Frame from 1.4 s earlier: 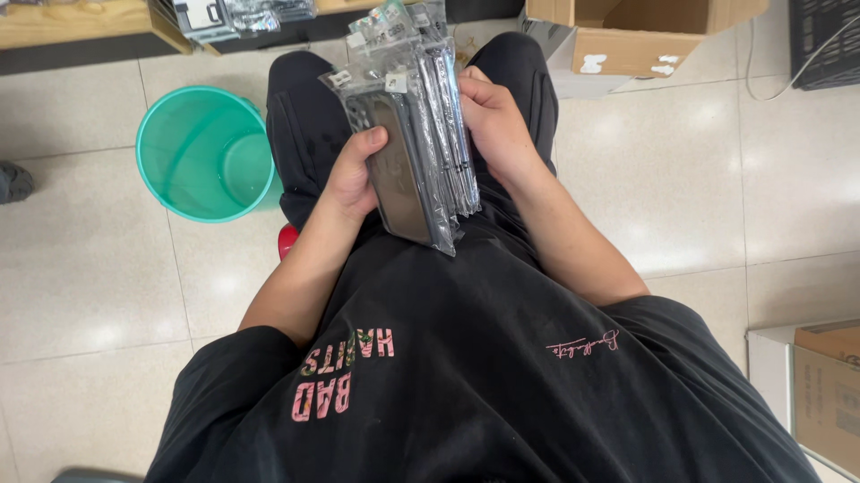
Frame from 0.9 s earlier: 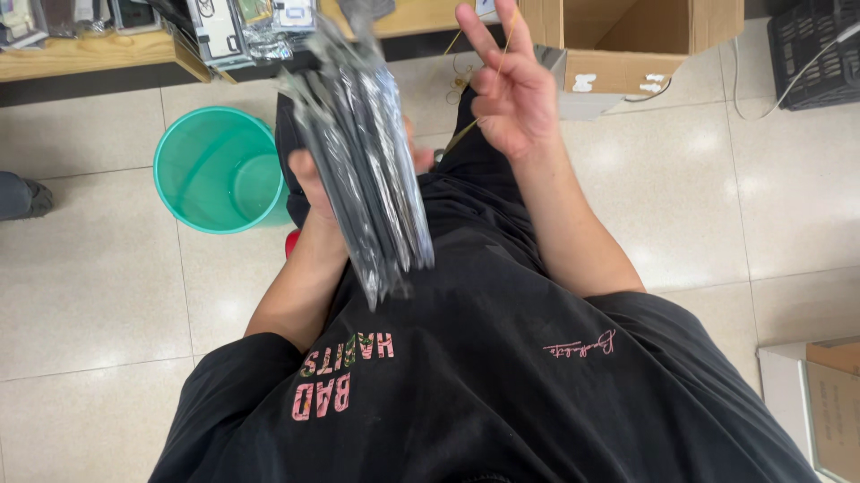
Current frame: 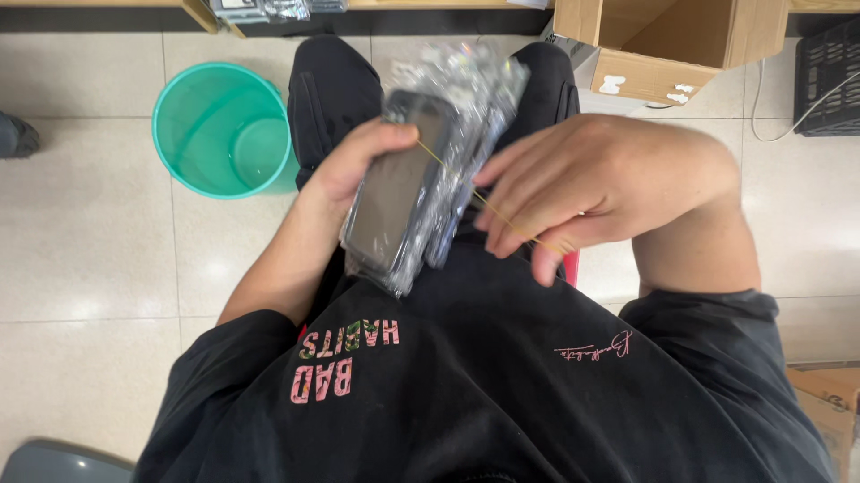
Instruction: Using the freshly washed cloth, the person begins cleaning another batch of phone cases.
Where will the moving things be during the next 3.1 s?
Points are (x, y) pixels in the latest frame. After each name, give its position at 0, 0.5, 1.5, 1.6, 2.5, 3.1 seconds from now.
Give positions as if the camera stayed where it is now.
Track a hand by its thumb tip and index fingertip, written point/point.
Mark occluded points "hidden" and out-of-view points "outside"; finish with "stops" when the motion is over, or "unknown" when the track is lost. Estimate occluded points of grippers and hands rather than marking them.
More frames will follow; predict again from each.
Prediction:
stack of plastic-wrapped phone cases: (423, 174) (411, 157) (471, 134) (468, 136) (457, 86) (463, 59)
yellow rubber band: (481, 199) (428, 143) (463, 148) (467, 149) (471, 100) (468, 51)
left hand: (419, 146)/(434, 152) (410, 133)/(406, 128) (461, 126)/(456, 99) (463, 155)/(454, 129) (452, 74)/(458, 62) (450, 23)/(463, 45)
right hand: (544, 280)/(488, 255) (542, 140)/(530, 124) (488, 110)/(499, 80) (480, 123)/(496, 93) (470, 118)/(510, 61) (606, 72)/(627, 41)

